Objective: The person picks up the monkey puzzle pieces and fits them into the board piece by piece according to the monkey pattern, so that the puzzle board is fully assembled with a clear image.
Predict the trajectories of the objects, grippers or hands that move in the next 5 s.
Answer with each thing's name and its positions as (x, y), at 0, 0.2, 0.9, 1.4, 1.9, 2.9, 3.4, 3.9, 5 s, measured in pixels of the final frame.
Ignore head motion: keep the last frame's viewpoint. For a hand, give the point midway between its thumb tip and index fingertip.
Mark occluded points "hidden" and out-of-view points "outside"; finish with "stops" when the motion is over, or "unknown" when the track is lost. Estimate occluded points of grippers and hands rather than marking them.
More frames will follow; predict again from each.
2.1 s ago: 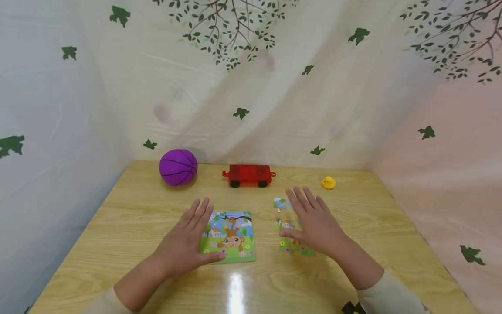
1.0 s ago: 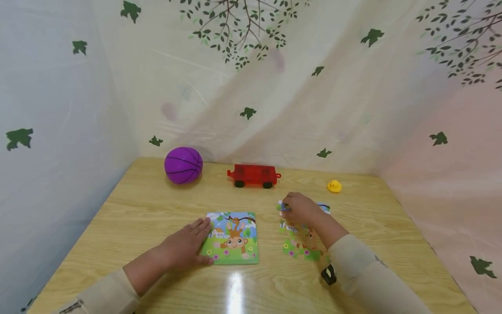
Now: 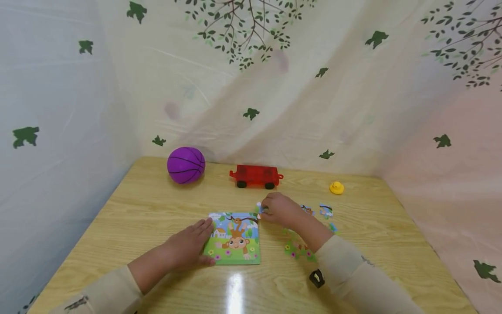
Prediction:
sky and leaves corner puzzle piece: (260, 208) (249, 213) (217, 219) stops
monkey tail puzzle piece: (306, 210) (306, 210) (306, 210) (306, 210) (306, 210) (306, 210) (301, 209) (298, 207) (242, 217)
right hand: (263, 213) (251, 218) (222, 226) (220, 225) (221, 226) (300, 200) (304, 211) (301, 209) (246, 220)

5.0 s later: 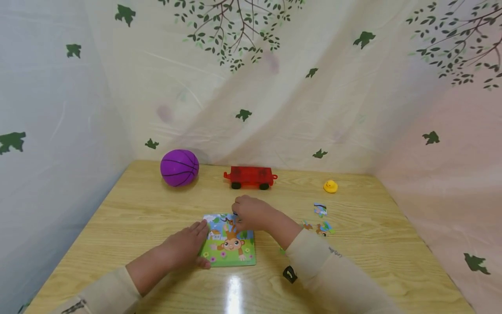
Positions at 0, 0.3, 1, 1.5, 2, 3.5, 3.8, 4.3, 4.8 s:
monkey tail puzzle piece: (235, 218) (227, 221) stops
tree branch corner puzzle piece: (321, 209) (321, 209) (321, 209) (321, 209) (321, 209) (317, 207) (317, 206) (303, 202) (272, 207)
right hand: (240, 221) (229, 225) (227, 226) (226, 226) (236, 210) (318, 211) (319, 210) (303, 205) (273, 209)

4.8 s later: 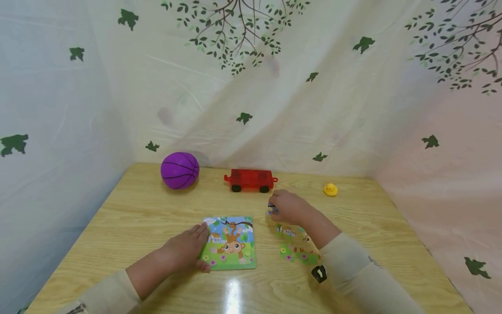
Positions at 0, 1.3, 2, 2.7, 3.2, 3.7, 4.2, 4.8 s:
tree branch corner puzzle piece: (273, 209) (242, 223) (243, 223) stops
little house puzzle piece: (286, 231) (286, 231) (286, 231) (286, 231) (284, 231) (277, 229) (247, 230) (215, 238)
right hand: (273, 212) (240, 229) (239, 224) (282, 219) (286, 234) (281, 232) (251, 233) (220, 243)

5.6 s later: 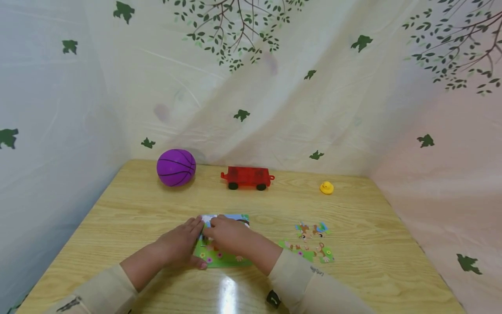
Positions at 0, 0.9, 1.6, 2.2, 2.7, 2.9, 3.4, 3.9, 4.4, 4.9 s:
monkey face puzzle piece: (303, 231) (303, 231) (303, 231) (304, 229) (302, 228) (299, 225) (277, 222) (251, 229) (229, 235) (224, 236)
right hand: (209, 243) (227, 227) (288, 212) (301, 233) (300, 232) (298, 228) (276, 224) (250, 231) (230, 240) (226, 240)

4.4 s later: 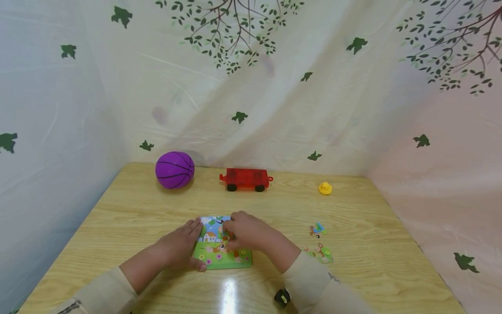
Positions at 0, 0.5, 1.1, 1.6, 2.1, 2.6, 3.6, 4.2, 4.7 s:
right hand: (228, 241) (224, 241) (219, 242) (221, 245) (225, 246) (226, 248) (246, 225) (317, 223) (316, 227)

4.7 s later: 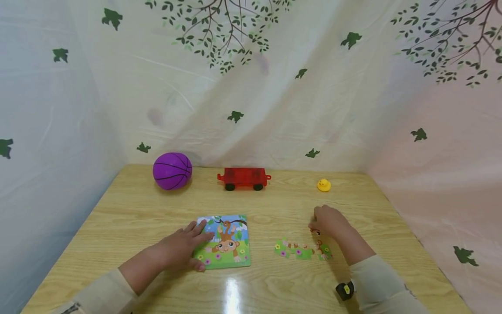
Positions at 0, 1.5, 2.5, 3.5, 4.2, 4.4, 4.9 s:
monkey ear and tree puzzle piece: (315, 229) (268, 226) (243, 236) (240, 237) (235, 237) stops
right hand: (314, 224) (267, 223) (243, 234) (238, 242) (231, 242) stops

